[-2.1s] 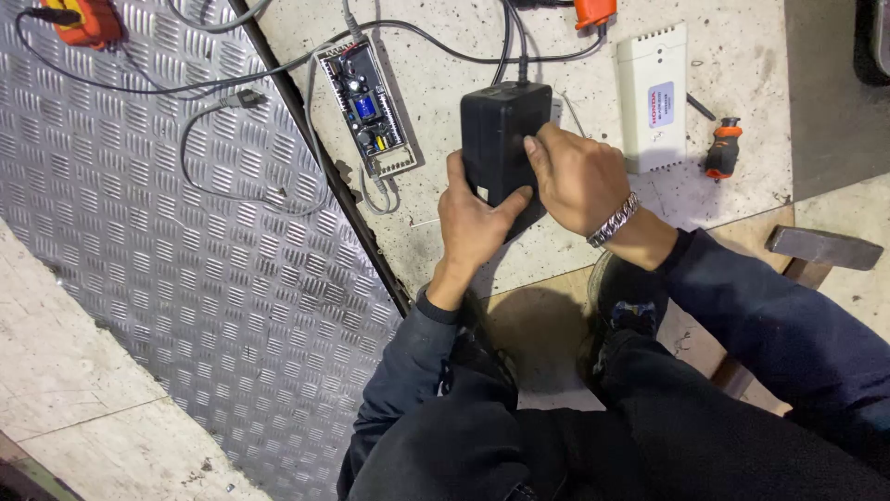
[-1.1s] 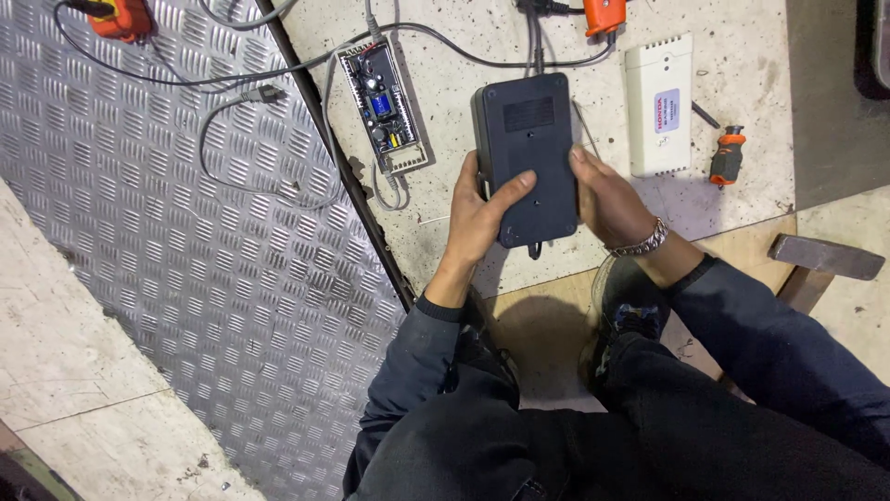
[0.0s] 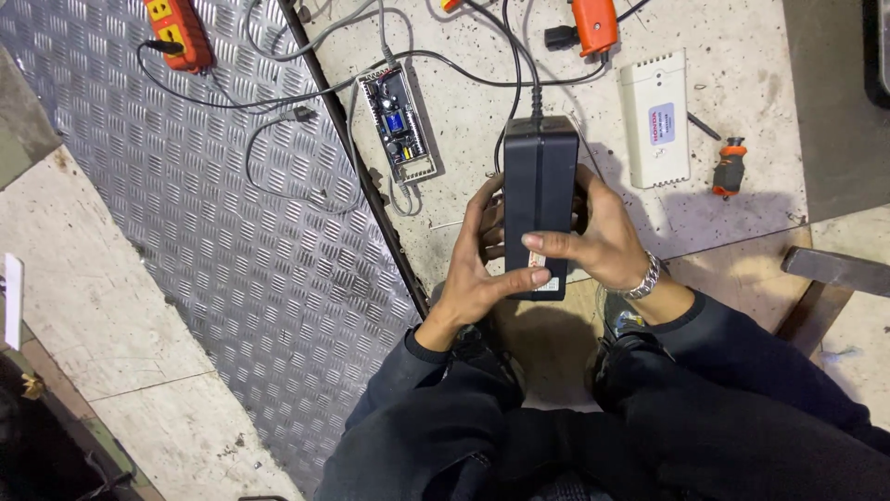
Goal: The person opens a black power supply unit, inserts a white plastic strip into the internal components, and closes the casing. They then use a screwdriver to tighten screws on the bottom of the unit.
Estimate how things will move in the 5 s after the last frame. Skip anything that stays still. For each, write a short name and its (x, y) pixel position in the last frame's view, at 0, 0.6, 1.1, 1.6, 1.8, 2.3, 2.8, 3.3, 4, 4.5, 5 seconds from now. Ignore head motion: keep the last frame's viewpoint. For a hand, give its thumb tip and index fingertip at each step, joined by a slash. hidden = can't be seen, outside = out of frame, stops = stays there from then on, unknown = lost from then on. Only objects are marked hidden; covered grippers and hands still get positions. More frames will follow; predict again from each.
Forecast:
black power supply base with circuit board: (556, 209) (563, 217) (579, 207) (578, 176) (600, 164) (629, 157) (601, 159) (588, 167) (594, 170) (557, 206) (551, 208)
black power supply cover: (521, 209) (515, 220) (449, 221) (409, 199) (404, 227) (419, 210) stops
small black fan with white sleeved lead: hidden hidden hidden (491, 211) (491, 211) (491, 211) (491, 211) (506, 214) (481, 187) (529, 140) (538, 142)
left hand: (547, 278)/(497, 172) (548, 290)/(493, 187) (487, 289)/(466, 191) (410, 271)/(418, 212) (404, 267)/(399, 238) (408, 250)/(371, 228) (475, 229)/(468, 198) (491, 235)/(498, 194) (473, 216)/(462, 185) (516, 156)/(505, 129) (522, 158)/(520, 137)
right hand: (524, 236)/(539, 171) (529, 249)/(545, 193) (606, 238)/(581, 205) (617, 166)/(572, 165) (639, 149)/(614, 142) (662, 152)/(652, 161) (633, 160)/(629, 146) (617, 170)/(606, 134) (620, 167)/(611, 149) (576, 203)/(568, 183) (569, 203)/(558, 187)

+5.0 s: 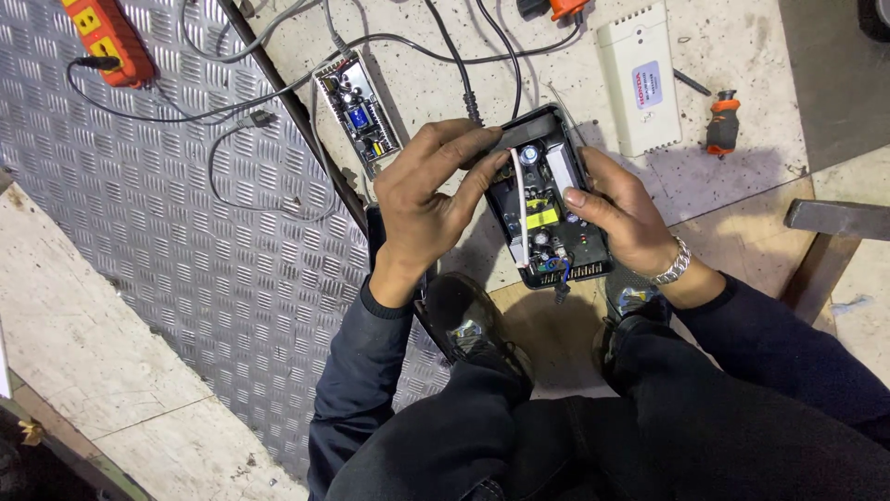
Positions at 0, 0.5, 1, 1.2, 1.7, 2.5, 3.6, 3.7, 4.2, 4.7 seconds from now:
black power supply base with circuit board: (545, 198) (551, 204) (555, 211) (555, 225) (542, 227) (543, 215) (536, 225) (537, 226) (539, 232) (542, 237)
small black fan with white sleeved lead: (521, 134) (528, 133) (526, 148) (517, 164) (504, 165) (504, 152) (490, 165) (505, 172) (511, 174) (516, 181)
left hand: (505, 152)/(500, 130) (504, 156)/(496, 139) (513, 170)/(505, 103) (518, 183)/(532, 112) (541, 182)/(523, 159) (526, 234)/(535, 212) (476, 194)/(478, 161) (493, 193)/(503, 163) (505, 204)/(508, 175) (516, 210)/(508, 183)
right hand: (565, 190)/(550, 172) (575, 190)/(554, 168) (576, 203)/(553, 142) (569, 219)/(545, 184) (563, 221)/(532, 169) (567, 196)/(539, 158) (560, 214)/(537, 176) (556, 217)/(537, 171) (539, 226)/(525, 176) (538, 234)/(527, 183)

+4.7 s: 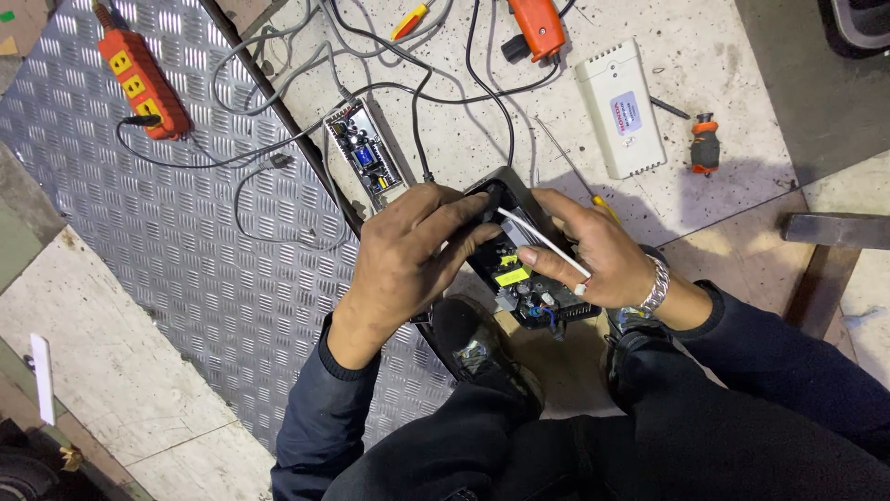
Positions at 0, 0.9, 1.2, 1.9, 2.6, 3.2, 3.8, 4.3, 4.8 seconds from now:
black power supply base with circuit board: (528, 253) (529, 272) (533, 278) (525, 254) (544, 271) stops
small black fan with white sleeved lead: (488, 202) (487, 226) (490, 220) (468, 198) hidden hidden hidden hidden hidden
left hand: (493, 228)/(484, 205) (502, 266)/(499, 199) (510, 244)/(503, 208) (504, 230)/(510, 169) (558, 252)/(551, 237) (552, 247)/(569, 233) (539, 253)/(566, 238) (548, 268)/(572, 247) (551, 269)/(559, 239)
right hand: (523, 251)/(513, 205) (531, 273)/(510, 223) (542, 267)/(519, 224) (579, 221)/(532, 217) (575, 199)/(520, 244) (576, 212)/(505, 243) (589, 206)/(499, 227) (595, 204)/(498, 236) (595, 215)/(505, 247)

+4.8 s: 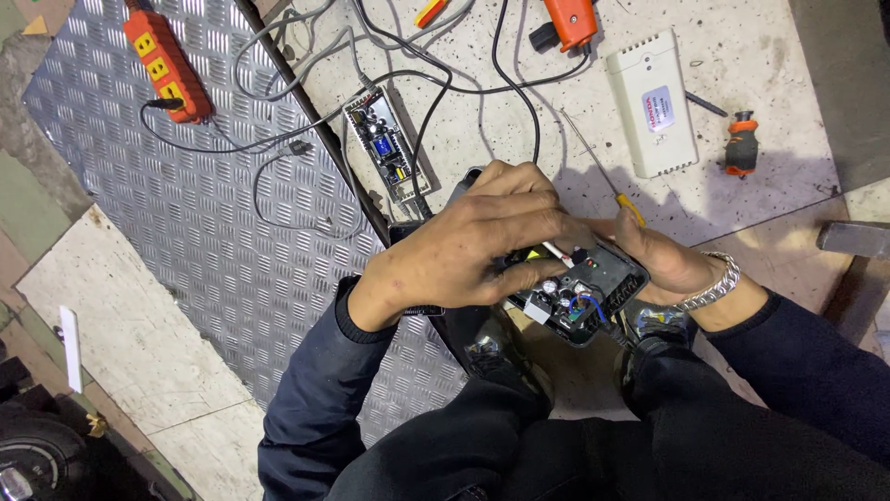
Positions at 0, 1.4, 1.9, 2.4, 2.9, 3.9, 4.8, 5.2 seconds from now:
black power supply base with circuit board: (567, 273) (564, 273) (558, 267) (556, 271) (561, 271) (564, 266) (554, 268) (540, 249)
small black fan with white sleeved lead: hidden hidden hidden hidden hidden hidden (458, 207) (481, 191)
left hand: (570, 274)/(581, 242) (567, 262)/(561, 254) (556, 256)/(559, 247) (570, 260)/(584, 236) (567, 257)/(574, 242) (575, 251)/(576, 237) (570, 271)/(574, 254) (470, 228)/(425, 155)
right hand: (622, 216)/(523, 244) (591, 225)/(526, 236) (592, 233)/(531, 250) (586, 236)/(536, 243) (592, 237)/(535, 254) (590, 231)/(541, 258) (579, 260)/(522, 234) (576, 267)/(549, 236)

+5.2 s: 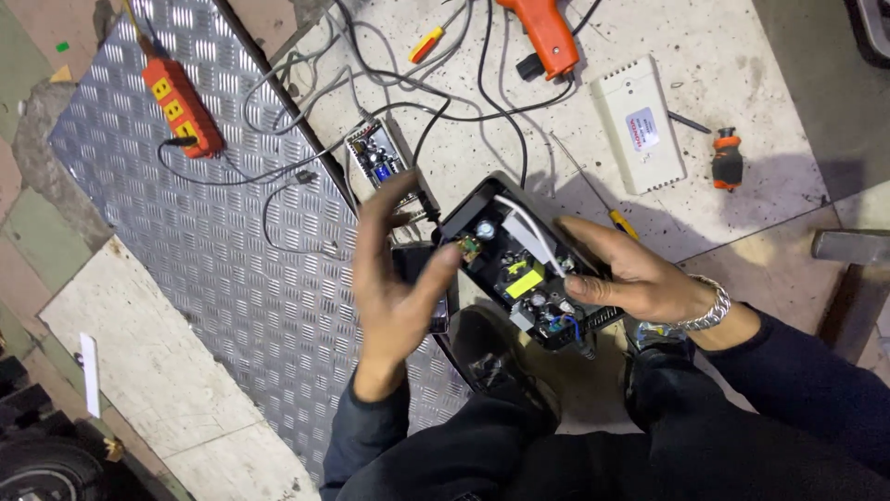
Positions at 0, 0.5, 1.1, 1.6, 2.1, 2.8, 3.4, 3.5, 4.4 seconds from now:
black power supply base with circuit board: (528, 264) (527, 272) (528, 278) (534, 280) (537, 282) (537, 290) (544, 283) (541, 266) (564, 207)
black power supply cover: (417, 271) (417, 271) (417, 271) (417, 271) (417, 271) (417, 271) (417, 271) (417, 271) (453, 272)
small black fan with white sleeved lead: (470, 212) (467, 225) (471, 230) (478, 234) (477, 237) (479, 246) (503, 238) (501, 218) (559, 130)
left hand: (453, 247)/(411, 181) (510, 249)/(481, 189) (510, 229)/(480, 192) (498, 224)/(488, 192) (497, 237)/(487, 194) (509, 249)/(499, 216) (505, 226)/(489, 175) (430, 209)/(425, 177) (467, 279)/(408, 262)
right hand: (562, 281)/(538, 252) (553, 279)/(519, 246) (543, 295)/(523, 246) (556, 273)/(525, 242) (553, 304)/(529, 237) (552, 299)/(532, 249) (549, 235)/(520, 225) (568, 231)/(535, 239) (616, 206)/(576, 193)

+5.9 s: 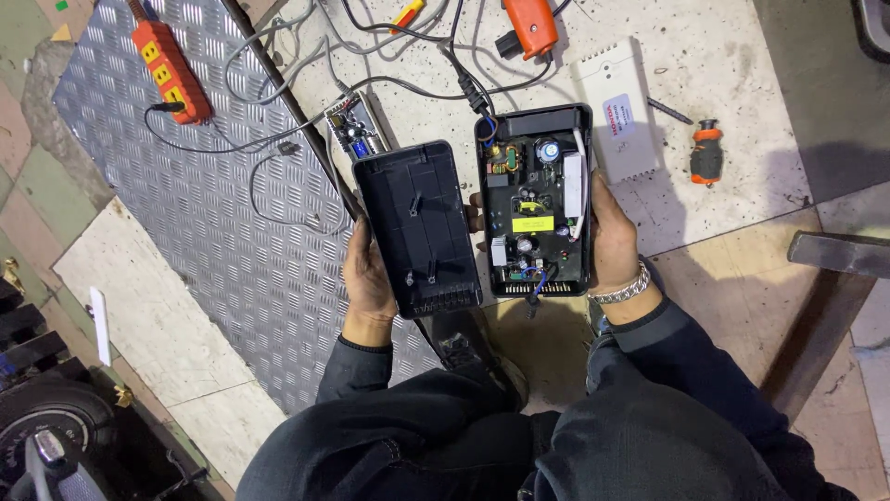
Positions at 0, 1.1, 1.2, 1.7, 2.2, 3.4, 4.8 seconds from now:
black power supply base with circuit board: (535, 202) (530, 197) (525, 197) (542, 193) (540, 184) (539, 222) (561, 264)
black power supply cover: (419, 230) (423, 227) (403, 224) (496, 172) (506, 176) (513, 273) (561, 326)
left hand: (352, 213)/(396, 203) (369, 224)/(399, 198) (369, 238)/(383, 199) (526, 205)/(435, 95) (531, 214)/(445, 104) (452, 199)/(464, 181) (513, 251)/(510, 241)
right hand: (605, 171)/(564, 149) (586, 173)/(538, 164) (574, 169)/(506, 167) (567, 182)/(529, 162) (554, 202)/(533, 180) (538, 323)/(532, 244) (630, 363)/(580, 286)

